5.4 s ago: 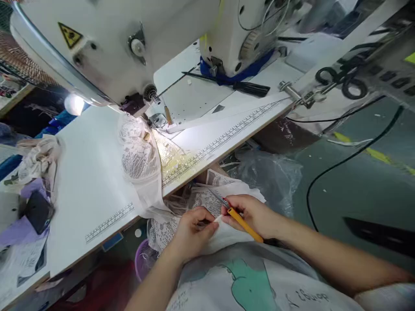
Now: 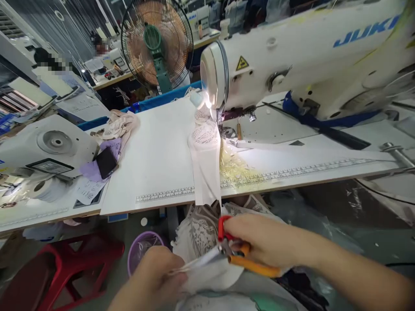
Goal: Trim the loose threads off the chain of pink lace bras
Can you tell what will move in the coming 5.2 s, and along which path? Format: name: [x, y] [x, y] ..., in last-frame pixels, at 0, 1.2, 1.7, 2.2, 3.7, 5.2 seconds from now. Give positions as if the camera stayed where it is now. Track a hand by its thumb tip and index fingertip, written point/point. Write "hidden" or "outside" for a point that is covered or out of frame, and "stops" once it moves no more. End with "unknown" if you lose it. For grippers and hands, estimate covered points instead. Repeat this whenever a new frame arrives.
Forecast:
scissors with orange and red handles: [232, 252] [226, 240] [223, 230] [220, 228] [246, 272] hidden
pink lace bra: [204, 272] [223, 259] [226, 262] [227, 260] [216, 265] [249, 257]
left hand: [186, 272]/[182, 278] [222, 258]/[220, 253] [218, 249]/[211, 250] [220, 245]/[211, 244] [213, 242]/[208, 251] [219, 246]/[221, 249]
right hand: [244, 247]/[243, 250] [230, 250]/[238, 242] [230, 241]/[241, 232] [231, 240]/[235, 234] [237, 290]/[245, 284] unknown

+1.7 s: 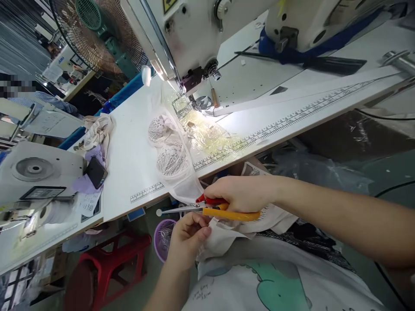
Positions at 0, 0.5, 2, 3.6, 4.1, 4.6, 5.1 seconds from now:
scissors with orange and red handles: [209, 209] [205, 208] [242, 239] hidden hidden [263, 232] [287, 234]
pink lace bra: [219, 238] [220, 235] [211, 242] [242, 225] [246, 226] [231, 239] [233, 241]
left hand: [208, 228]/[205, 229] [210, 223]/[204, 224] [204, 223]/[203, 231] [213, 224]/[217, 225] [238, 229]/[237, 234] [216, 232]/[224, 230] [211, 222]/[212, 222]
right hand: [218, 217]/[224, 207] [218, 217]/[220, 211] [235, 258]/[244, 250] unknown

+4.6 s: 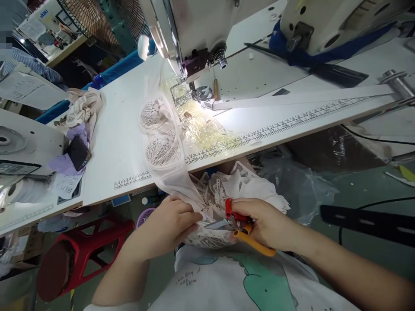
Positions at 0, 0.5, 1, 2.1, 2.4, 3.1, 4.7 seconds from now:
scissors with orange and red handles: [241, 229] [263, 232] [288, 215] [274, 197] [280, 220] [279, 221] [244, 263]
pink lace bra: [211, 233] [212, 235] [242, 218] [237, 227] [231, 227] [227, 226] [202, 269]
left hand: [197, 225]/[205, 224] [193, 215]/[194, 216] [231, 206]/[228, 176] [244, 204]/[236, 213] [241, 204]/[234, 210] [239, 205]/[228, 207] [180, 259]/[176, 253]
right hand: [228, 235]/[248, 225] [240, 231]/[246, 234] [261, 216]/[261, 208] [252, 209]/[251, 193] [280, 242]/[278, 228] [267, 235]/[284, 229] [246, 267]/[244, 275]

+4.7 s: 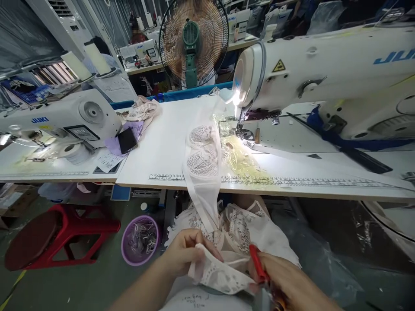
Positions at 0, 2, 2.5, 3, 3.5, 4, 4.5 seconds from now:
scissors with orange and red handles: [265, 283] hidden hidden [200, 244] [228, 214] [218, 208] [216, 203]
pink lace bra: [202, 155] hidden hidden hidden [196, 241] [215, 234] [215, 234]

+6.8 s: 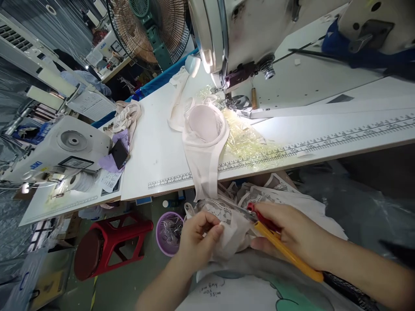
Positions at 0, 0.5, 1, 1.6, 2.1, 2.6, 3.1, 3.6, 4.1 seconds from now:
scissors with orange and red handles: [266, 230] [320, 233] [305, 236] [289, 240] [296, 247] [353, 223] [365, 217] [374, 224] [336, 216]
pink lace bra: [227, 229] [264, 236] [261, 237] [244, 238] [240, 237] [298, 242] [294, 237] [295, 243] [287, 237]
left hand: [221, 225]/[219, 229] [233, 228]/[241, 226] [252, 229]/[255, 233] [219, 229]/[224, 230] [216, 219]/[217, 223] [287, 221]/[282, 183] [264, 211]/[267, 215] [285, 230]/[283, 202] [286, 209]/[273, 220]
right hand: [246, 239]/[267, 232] [295, 229]/[325, 232] unknown

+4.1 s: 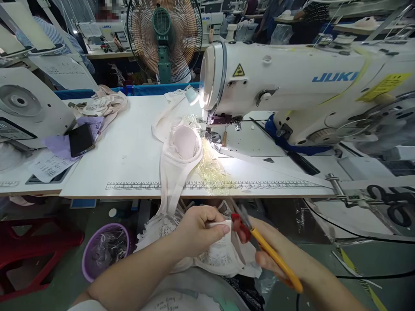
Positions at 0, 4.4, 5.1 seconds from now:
scissors with orange and red handles: [257, 236] [176, 269] [178, 250]
pink lace bra: [182, 147] hidden [158, 262]
right hand: [255, 257]/[242, 239] [193, 283]/[188, 288] [192, 253]/[193, 246]

